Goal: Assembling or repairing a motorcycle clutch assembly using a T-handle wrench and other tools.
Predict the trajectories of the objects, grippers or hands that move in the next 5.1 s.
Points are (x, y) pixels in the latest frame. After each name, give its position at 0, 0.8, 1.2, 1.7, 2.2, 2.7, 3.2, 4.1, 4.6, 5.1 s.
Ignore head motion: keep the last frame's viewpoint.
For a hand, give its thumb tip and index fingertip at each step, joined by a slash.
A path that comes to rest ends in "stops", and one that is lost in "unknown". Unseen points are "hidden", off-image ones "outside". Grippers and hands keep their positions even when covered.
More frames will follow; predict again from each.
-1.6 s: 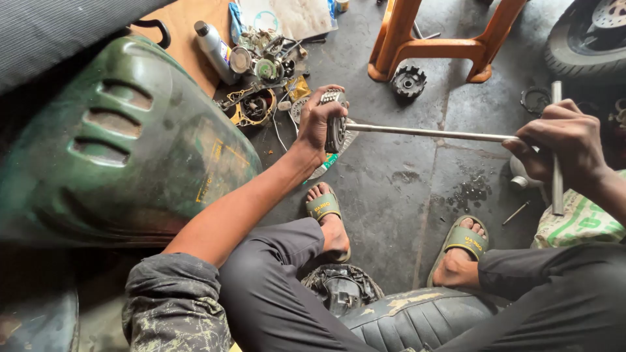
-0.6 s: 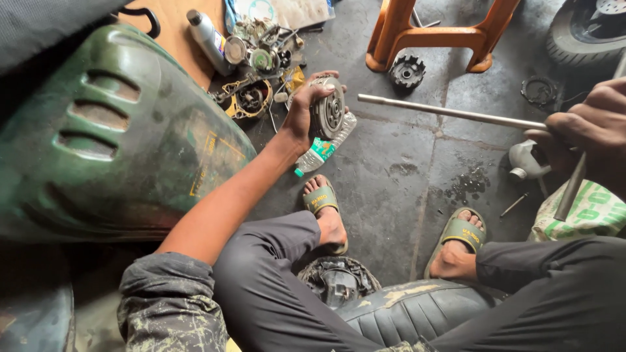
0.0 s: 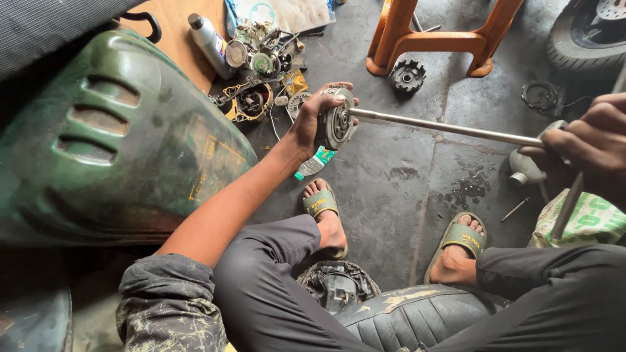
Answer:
round metal clutch plate assembly: (336, 117) (334, 116) (341, 115) (343, 124) (349, 131) (356, 138) (358, 145) (353, 119) (357, 105) (359, 94)
long steel T-handle wrench: (469, 132) (451, 130) (453, 131) (462, 114) (468, 116) (477, 118) (481, 123) (477, 107) (481, 94) (478, 81)
left hand: (337, 99)/(350, 86) (342, 107)/(345, 87) (353, 113)/(354, 90) (350, 101)/(352, 102) (362, 114)/(361, 104) (364, 116)/(362, 112) (362, 118)/(364, 111) (373, 119)/(360, 88) (370, 116)/(370, 76) (371, 111)/(371, 68)
right hand: (523, 151)/(546, 142) (509, 137)/(514, 134) (510, 131)/(511, 149) (579, 91)/(547, 104) (590, 94)/(566, 113) (605, 97)/(580, 114) (612, 101)/(589, 117) (623, 91)/(576, 108) outside/(581, 95) (623, 33)/(576, 78)

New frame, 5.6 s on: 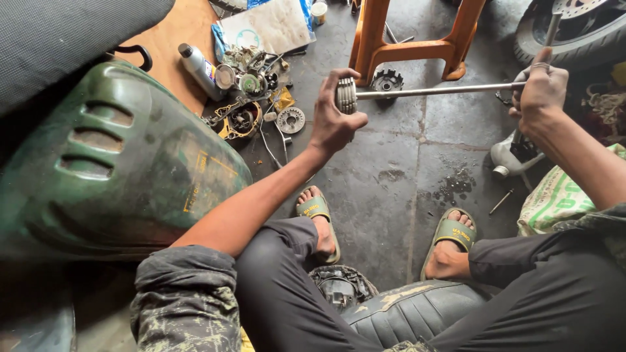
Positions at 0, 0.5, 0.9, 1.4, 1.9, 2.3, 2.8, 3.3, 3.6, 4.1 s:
round metal clutch plate assembly: (346, 98) (358, 95) (330, 93) (305, 107) (308, 127) (314, 134) (317, 136) (309, 115) (309, 116) (315, 124)
long steel T-handle wrench: (446, 91) (451, 90) (435, 83) (426, 102) (429, 121) (430, 129) (426, 129) (443, 106) (436, 113) (441, 117)
left hand: (360, 114)/(354, 78) (370, 110)/(367, 71) (341, 103)/(337, 58) (306, 112)/(307, 73) (315, 131)/(322, 99) (320, 137)/(327, 108) (324, 137)/(328, 109) (314, 118)/(316, 85) (314, 120)/(318, 85) (316, 129)/(329, 95)
right hand: (551, 41)/(523, 84) (542, 47)/(524, 85) (514, 61)/(520, 82) (477, 116)/(489, 102) (478, 131)/(495, 122) (484, 122)/(499, 132) (483, 122)/(501, 132) (496, 123)/(517, 110) (497, 128)/(509, 116) (509, 137)/(519, 121)

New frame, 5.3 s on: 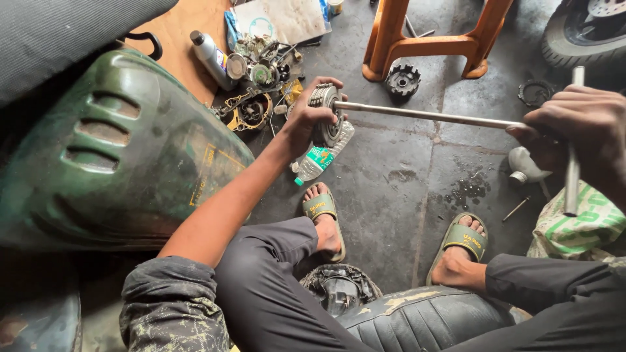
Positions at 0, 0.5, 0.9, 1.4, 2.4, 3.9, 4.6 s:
round metal clutch plate assembly: (326, 114) (329, 126) (331, 127) (323, 116) (318, 121) (316, 116) (321, 110)
long steel T-handle wrench: (453, 118) (449, 125) (445, 125) (445, 116) (440, 134) (432, 136) (428, 139)
left hand: (331, 119)/(339, 86) (336, 127)/(344, 100) (341, 129)/(344, 102) (331, 114)/(334, 87) (325, 114)/(331, 92) (323, 113)/(325, 86) (334, 111)/(332, 86)
right hand: (511, 130)/(531, 127) (509, 121)/(525, 130) (506, 122)/(521, 131) (510, 136)/(512, 123) (499, 144)/(514, 135) (491, 131)/(514, 143) (481, 135)/(498, 156)

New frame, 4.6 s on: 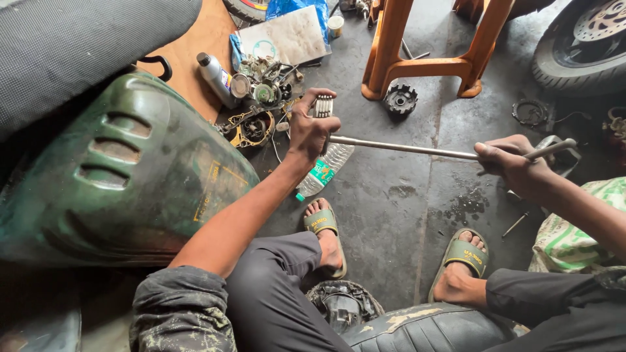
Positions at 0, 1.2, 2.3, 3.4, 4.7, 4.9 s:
round metal clutch plate assembly: (323, 123) (310, 125) (318, 140) (320, 135) (313, 118) (318, 122)
long steel T-handle wrench: (426, 151) (421, 144) (422, 156) (425, 153) (442, 141) (443, 137)
left hand: (335, 124)/(333, 100) (308, 115)/(318, 92) (326, 132)/(331, 116) (332, 133)/(334, 112) (306, 111)/(314, 83) (313, 116)/(323, 89)
right hand: (478, 147)/(495, 168) (491, 170)/(490, 163) (480, 173)/(490, 170) (484, 150)/(476, 160) (499, 158)/(514, 153) (496, 154)/(512, 151)

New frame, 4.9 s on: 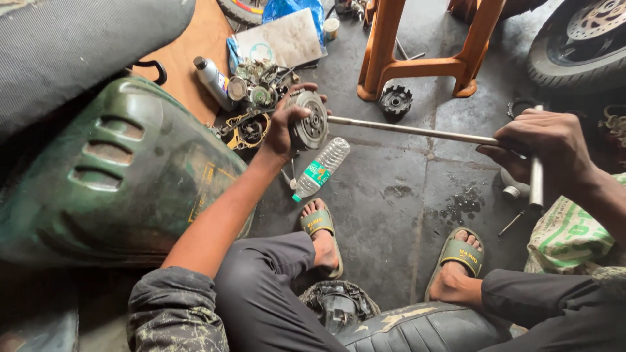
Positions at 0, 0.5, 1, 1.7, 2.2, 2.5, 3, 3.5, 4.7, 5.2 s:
round metal clutch plate assembly: (309, 119) (312, 123) (317, 128) (321, 133) (318, 133) (318, 136) (315, 136) (314, 131) (305, 125) (303, 127)
long steel T-handle wrench: (432, 133) (430, 138) (419, 137) (417, 138) (413, 137) (410, 141) (408, 142) (399, 140) (503, 188) (393, 218)
left hand: (303, 113)/(314, 87) (314, 118)/(326, 93) (321, 124)/(331, 100) (325, 126)/(334, 106) (325, 128)/(330, 108) (325, 131)/(329, 111) (322, 129)/(327, 110) (321, 123)/(325, 104) (318, 115)/(318, 94) (316, 116)/(318, 99)
right hand: (485, 149)/(500, 145) (480, 151)/(502, 148) (472, 147)/(486, 148) (470, 145)/(484, 147) (465, 147)/(478, 147) (463, 151)/(474, 149) (457, 151)/(467, 151) (459, 140)/(467, 153) outside/(613, 195) (431, 265)/(411, 271)

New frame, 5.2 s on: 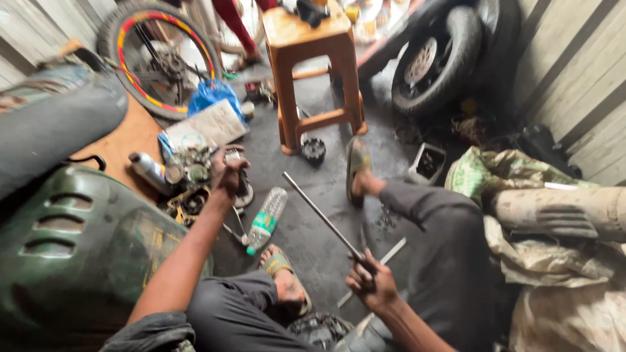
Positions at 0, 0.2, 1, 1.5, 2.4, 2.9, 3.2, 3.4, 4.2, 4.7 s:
round metal clutch plate assembly: (236, 171) (241, 175) (304, 188) (301, 219) (319, 253) (319, 248) (318, 248) (318, 249) (309, 246) (307, 246)
long steel T-handle wrench: (328, 223) (336, 232) (357, 240) hidden hidden (353, 253) (357, 225) (359, 224) (377, 267) hidden
left hand: (243, 160)/(242, 149) (246, 165)/(246, 154) (294, 182)/(297, 170) (283, 215)/(298, 206) (313, 232)/(318, 235) (309, 229)/(319, 234) (304, 229)/(315, 230) (302, 230)/(315, 231) (292, 227)/(306, 229) (289, 229)/(302, 230)

